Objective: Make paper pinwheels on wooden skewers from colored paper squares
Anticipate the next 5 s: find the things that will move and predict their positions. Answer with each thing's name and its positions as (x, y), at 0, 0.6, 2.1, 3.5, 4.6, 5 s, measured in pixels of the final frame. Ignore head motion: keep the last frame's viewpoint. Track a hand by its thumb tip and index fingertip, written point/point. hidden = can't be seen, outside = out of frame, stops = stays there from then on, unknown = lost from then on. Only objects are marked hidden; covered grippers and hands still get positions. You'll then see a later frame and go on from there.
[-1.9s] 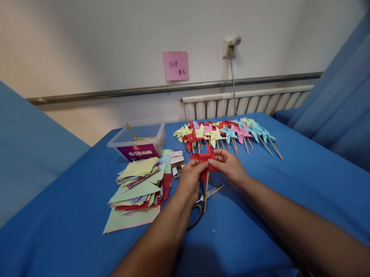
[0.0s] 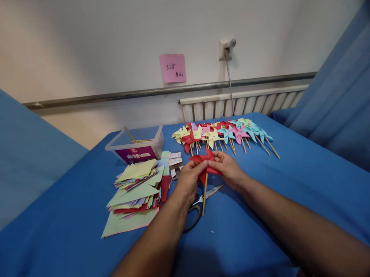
red paper pinwheel on skewer: (206, 164) (200, 161) (194, 161) (196, 161) (207, 168) (209, 170)
left hand: (209, 161)/(205, 164) (203, 160)/(199, 162) (195, 158)/(191, 159) (197, 158)/(193, 158) (209, 166)/(210, 162) (211, 168)/(212, 164)
right hand: (207, 162)/(207, 156) (206, 161)/(209, 158) (197, 181)/(201, 184) (198, 180)/(197, 186) (213, 153)/(208, 160) (215, 152)/(211, 159)

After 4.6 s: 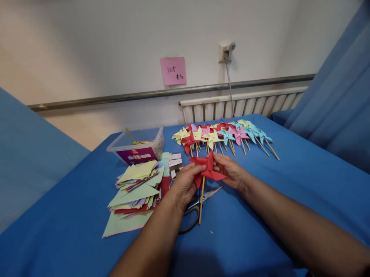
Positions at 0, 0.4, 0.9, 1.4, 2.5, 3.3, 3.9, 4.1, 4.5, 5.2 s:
red paper pinwheel on skewer: (207, 168) (209, 171) (210, 171) (209, 171) (195, 165) (190, 162) (196, 153) (195, 154) (194, 155) (187, 155)
left hand: (209, 167)/(209, 163) (211, 169)/(212, 165) (211, 169)/(213, 166) (211, 170)/(209, 168) (198, 161)/(196, 159) (192, 158)/(189, 158) (194, 157)/(192, 156) (192, 156)/(192, 156) (194, 156)/(191, 158) (189, 154)/(187, 154)
right hand: (213, 154)/(208, 161) (215, 153)/(211, 160) (215, 151)/(211, 160) (216, 150)/(214, 158) (203, 169)/(203, 167) (196, 177)/(201, 178) (200, 169)/(202, 174) (200, 170)/(202, 175) (198, 172)/(201, 177) (193, 180)/(198, 179)

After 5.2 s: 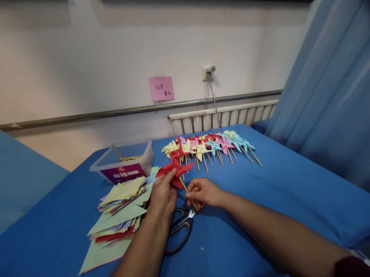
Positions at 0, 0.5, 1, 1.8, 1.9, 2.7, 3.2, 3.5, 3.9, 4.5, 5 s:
red paper pinwheel on skewer: (176, 171) (170, 171) (172, 170) (242, 142) (243, 141) (242, 144) stops
left hand: (179, 169)/(177, 169) (171, 170)/(169, 168) (174, 169)/(172, 168) (187, 173)/(188, 170) (189, 174)/(190, 171) (198, 179)/(197, 176) (202, 181)/(200, 178) (207, 186)/(205, 183) (189, 177)/(188, 176) (170, 185)/(171, 188) (172, 193)/(174, 190)
right hand: (183, 196)/(189, 194) (182, 200)/(188, 199) (183, 202)/(188, 201) (248, 160)/(248, 164) (251, 159)/(250, 162) (250, 160)/(252, 164) (248, 156)/(253, 161) (234, 165)/(236, 170) (190, 174)/(191, 182) (189, 183)/(190, 188) (190, 185)/(189, 188)

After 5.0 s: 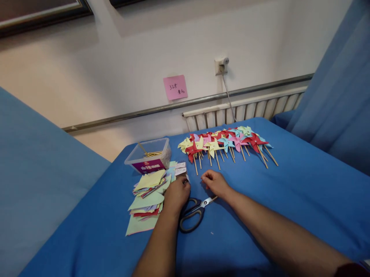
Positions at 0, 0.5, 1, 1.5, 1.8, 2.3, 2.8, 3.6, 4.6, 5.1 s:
small cardboard box of pins: (185, 178) (189, 179) (195, 179) (193, 181) (193, 181) (190, 179) (191, 180) (188, 180) (186, 184) (186, 184)
left hand: (187, 183)/(188, 181) (194, 186)/(195, 185) (195, 185)/(198, 182) (195, 185)/(195, 183) (194, 186)/(194, 185) (192, 182)/(194, 182) (189, 182)/(190, 180) (192, 184)/(193, 186) (157, 187)/(154, 181) (153, 186)/(151, 189)
right hand: (202, 178)/(201, 180) (201, 183)/(197, 175) (203, 184)/(198, 181) (200, 185)/(196, 182) (200, 185)/(196, 183) (198, 190)/(193, 181) (199, 191)/(193, 184) (198, 192)/(192, 189) (198, 189)/(195, 188) (198, 191)/(195, 190)

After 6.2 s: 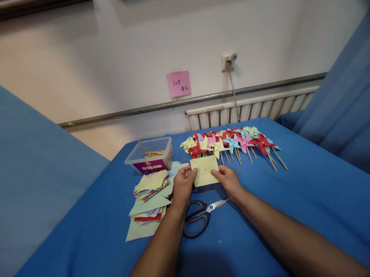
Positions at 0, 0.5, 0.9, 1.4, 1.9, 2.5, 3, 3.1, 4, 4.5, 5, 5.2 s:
yellow paper square with diagonal cuts: (205, 170) (206, 168) (207, 167) (203, 173) (199, 173) (203, 167) (206, 171) (207, 171) (206, 173) (206, 174) (209, 179) (213, 184)
left hand: (198, 170)/(195, 168) (203, 174)/(199, 178) (200, 172)/(197, 178) (199, 172)/(201, 171) (197, 171)/(197, 169) (196, 171)/(198, 165) (202, 173)/(205, 173) (204, 174)/(206, 173) (209, 177)/(206, 168) (211, 179)/(207, 169) (210, 183)/(206, 173) (212, 188)/(209, 179)
right hand: (211, 171)/(214, 175) (211, 173)/(208, 173) (210, 172)/(209, 173) (207, 178)/(206, 181) (216, 170)/(212, 164) (212, 176)/(208, 175) (211, 178)/(211, 179) (210, 178)/(212, 180) (210, 179)/(213, 184) (209, 179)/(214, 186) (217, 170)/(220, 162) (213, 182)/(213, 170)

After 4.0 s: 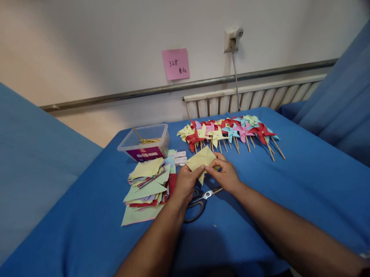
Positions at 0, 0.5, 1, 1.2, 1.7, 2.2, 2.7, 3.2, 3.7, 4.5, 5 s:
yellow paper square with diagonal cuts: (202, 162) (202, 162) (206, 167) (209, 172) (207, 164) (207, 165) (195, 161) (198, 162) stops
left hand: (206, 165)/(203, 156) (207, 167)/(203, 157) (206, 171)/(203, 162) (208, 176)/(205, 168) (205, 167)/(201, 160) (210, 169)/(209, 164) (196, 162)/(197, 159) (200, 163)/(201, 158) (201, 164)/(202, 158) (199, 164)/(200, 162) (203, 166)/(205, 164)
right hand: (206, 167)/(209, 172) (205, 168)/(210, 174) (214, 158)/(217, 150) (209, 171)/(209, 158) (210, 163)/(214, 158) (209, 165)/(212, 160) (211, 174)/(202, 165) (205, 177)/(202, 172) (205, 178)/(202, 176) (211, 179)/(199, 175) (205, 175)/(207, 176)

